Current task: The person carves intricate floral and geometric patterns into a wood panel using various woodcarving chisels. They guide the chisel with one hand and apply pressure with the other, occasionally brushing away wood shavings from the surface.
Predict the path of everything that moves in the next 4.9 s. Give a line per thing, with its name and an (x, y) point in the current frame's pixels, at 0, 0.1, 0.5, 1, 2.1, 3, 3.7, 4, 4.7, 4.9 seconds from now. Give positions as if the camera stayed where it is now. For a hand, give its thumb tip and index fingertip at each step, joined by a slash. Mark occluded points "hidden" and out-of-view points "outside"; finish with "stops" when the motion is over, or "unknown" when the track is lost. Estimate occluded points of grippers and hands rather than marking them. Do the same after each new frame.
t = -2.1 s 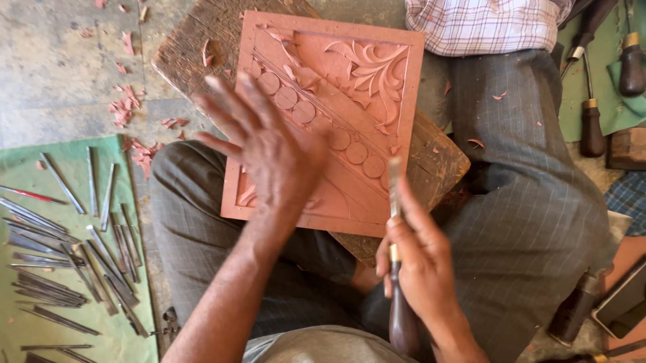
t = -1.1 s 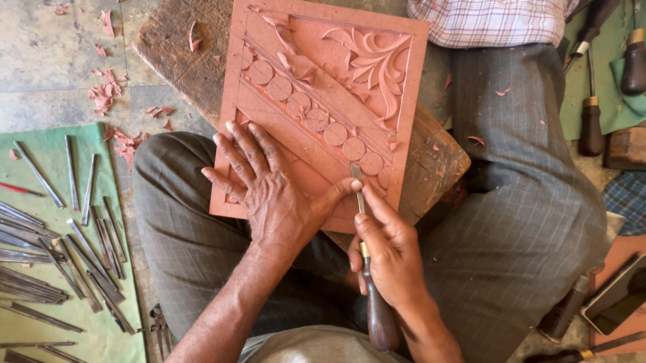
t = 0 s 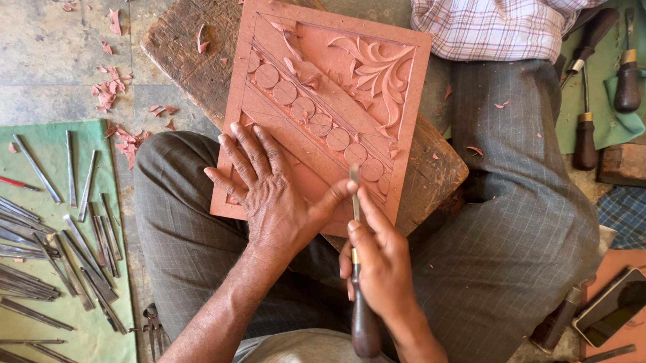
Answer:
wooden-handled chisel: (357, 262) (359, 261) (375, 264) (375, 260) (357, 247) (376, 263) (377, 251) (352, 249) (375, 252) (357, 247)
left hand: (355, 188)/(252, 131) (355, 188)/(253, 130) (358, 193)/(252, 132) (355, 190)/(251, 131) (342, 174)/(251, 129) (346, 178)/(228, 122) (348, 184)/(231, 127) (342, 177)/(230, 124) (345, 183)/(232, 125) (340, 176)/(231, 124)
right hand: (355, 226)/(360, 186) (356, 228)/(362, 185) (367, 226)/(360, 190) (364, 222)/(355, 187) (347, 207)/(339, 174) (366, 225)/(351, 188) (362, 212)/(347, 181) (347, 210)/(341, 176) (360, 209)/(345, 181) (347, 206)/(338, 172)

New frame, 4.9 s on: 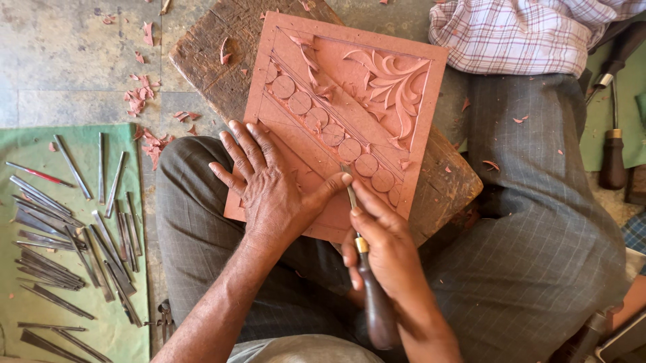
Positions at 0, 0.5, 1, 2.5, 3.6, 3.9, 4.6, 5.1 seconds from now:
wooden-handled chisel: (363, 253) (378, 257) (339, 251) (363, 263) (354, 259) (355, 263) (338, 256) (362, 263)
right hand: (354, 211)/(347, 178) (364, 215)/(354, 182) (339, 207)/(343, 172) (358, 221)/(357, 187) (350, 213)/(350, 180) (352, 220)/(357, 183) (338, 208)/(342, 174) (355, 216)/(354, 183)

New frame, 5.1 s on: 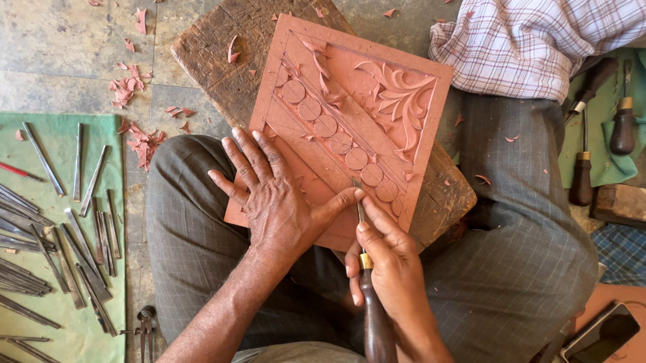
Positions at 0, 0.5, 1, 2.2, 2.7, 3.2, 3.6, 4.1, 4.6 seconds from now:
wooden-handled chisel: (366, 269) (345, 269) (370, 269) (360, 272) (370, 290) (385, 284) (372, 278) (372, 283) (398, 300)
left hand: (358, 196)/(253, 132) (349, 189)/(252, 136) (357, 197)/(255, 134) (322, 197)/(282, 158) (329, 210)/(326, 230) (346, 250)/(370, 219) (346, 244)/(365, 214) (344, 236)/(363, 216) (345, 253)/(352, 238)
right hand: (362, 224)/(357, 191) (347, 229)/(353, 189) (364, 223)/(354, 193) (357, 246)/(365, 197) (365, 276)/(361, 236) (383, 251)/(375, 217) (373, 243)/(371, 205) (375, 248)/(377, 207) (394, 274)/(402, 232)

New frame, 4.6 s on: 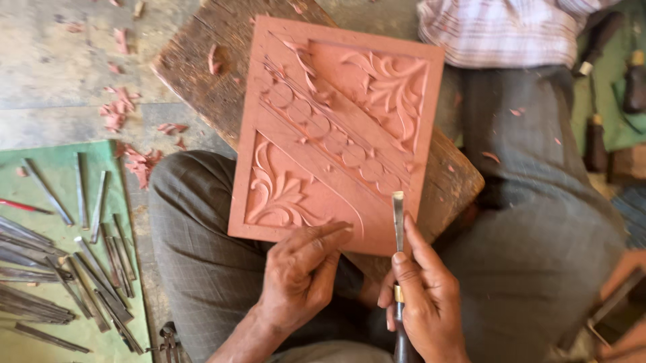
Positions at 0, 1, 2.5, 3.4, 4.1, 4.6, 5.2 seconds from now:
wooden-handled chisel: (400, 285) (307, 304) (361, 264) (347, 258) (373, 262) (359, 259) (326, 258)
carved reddish wood panel: (335, 136) (335, 136) (316, 139) (319, 139) (317, 146) (312, 143) (316, 146)
left hand: (338, 245)/(343, 230) (201, 244)/(206, 261) (331, 201)/(207, 153) (324, 190)/(208, 149) (309, 154)/(188, 116) (328, 195)/(196, 147) (313, 182)/(197, 145)
right hand: (392, 260)/(397, 215) (301, 313)/(294, 260) (348, 231)/(332, 200) (335, 221)/(325, 188) (365, 222)/(357, 178) (343, 222)/(325, 195) (315, 214)/(311, 178)

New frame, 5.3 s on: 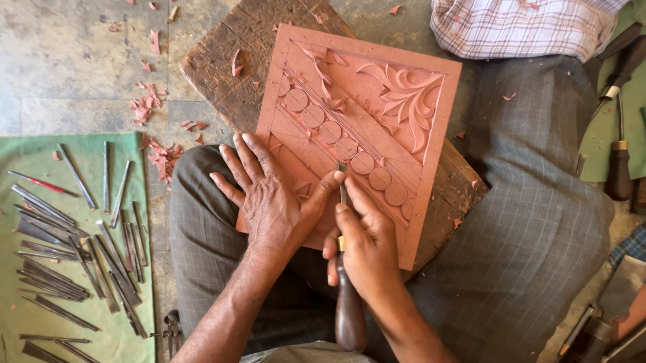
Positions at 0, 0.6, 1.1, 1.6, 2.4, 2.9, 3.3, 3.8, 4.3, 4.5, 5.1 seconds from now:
wooden-handled chisel: (344, 253) (374, 254) (332, 250) (364, 259) (351, 253) (365, 258) (369, 256) (350, 254) (353, 250) (359, 263) (376, 266)
left hand: (344, 178)/(242, 137) (349, 182)/(243, 138) (338, 174)/(242, 138) (350, 187)/(242, 138) (346, 179)/(239, 138) (349, 186)/(241, 135) (350, 187)/(242, 136) (341, 174)/(243, 136) (343, 176)/(243, 137) (350, 186)/(246, 136) (360, 195)/(251, 136)
right hand: (341, 210)/(344, 174) (360, 210)/(348, 181) (333, 206)/(338, 171) (356, 217)/(351, 184) (344, 208)/(345, 177) (357, 214)/(355, 177) (358, 212)/(349, 184) (345, 213)/(346, 173) (346, 208)/(343, 173) (353, 229)/(354, 189) (371, 224)/(365, 194)

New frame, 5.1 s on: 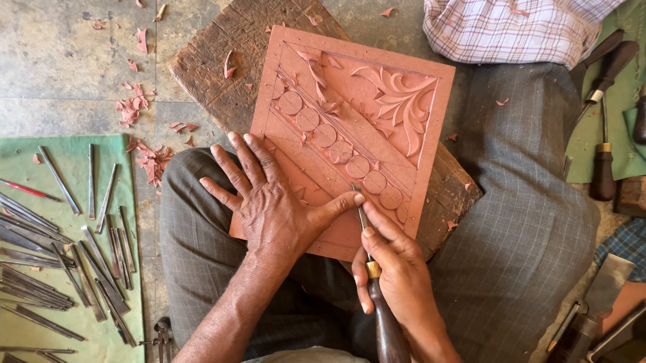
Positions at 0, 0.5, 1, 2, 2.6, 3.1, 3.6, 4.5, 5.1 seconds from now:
wooden-handled chisel: (373, 272) (357, 270) (381, 271) (368, 264) (361, 259) (372, 250) (362, 248) (326, 239) (362, 252)
left hand: (357, 201)/(245, 141) (354, 201)/(246, 141) (327, 204)/(256, 148) (329, 205)/(224, 147) (338, 195)/(227, 131) (337, 189)/(225, 130) (334, 183)/(225, 130) (320, 167)/(223, 131) (301, 131)/(189, 90)
right hand: (368, 230)/(361, 199) (357, 227)/(354, 194) (393, 234)/(412, 189) (363, 239)/(359, 192) (354, 227)/(343, 193) (356, 218)/(343, 189) (347, 213)/(334, 184) (318, 197)/(321, 162) (349, 217)/(343, 176)

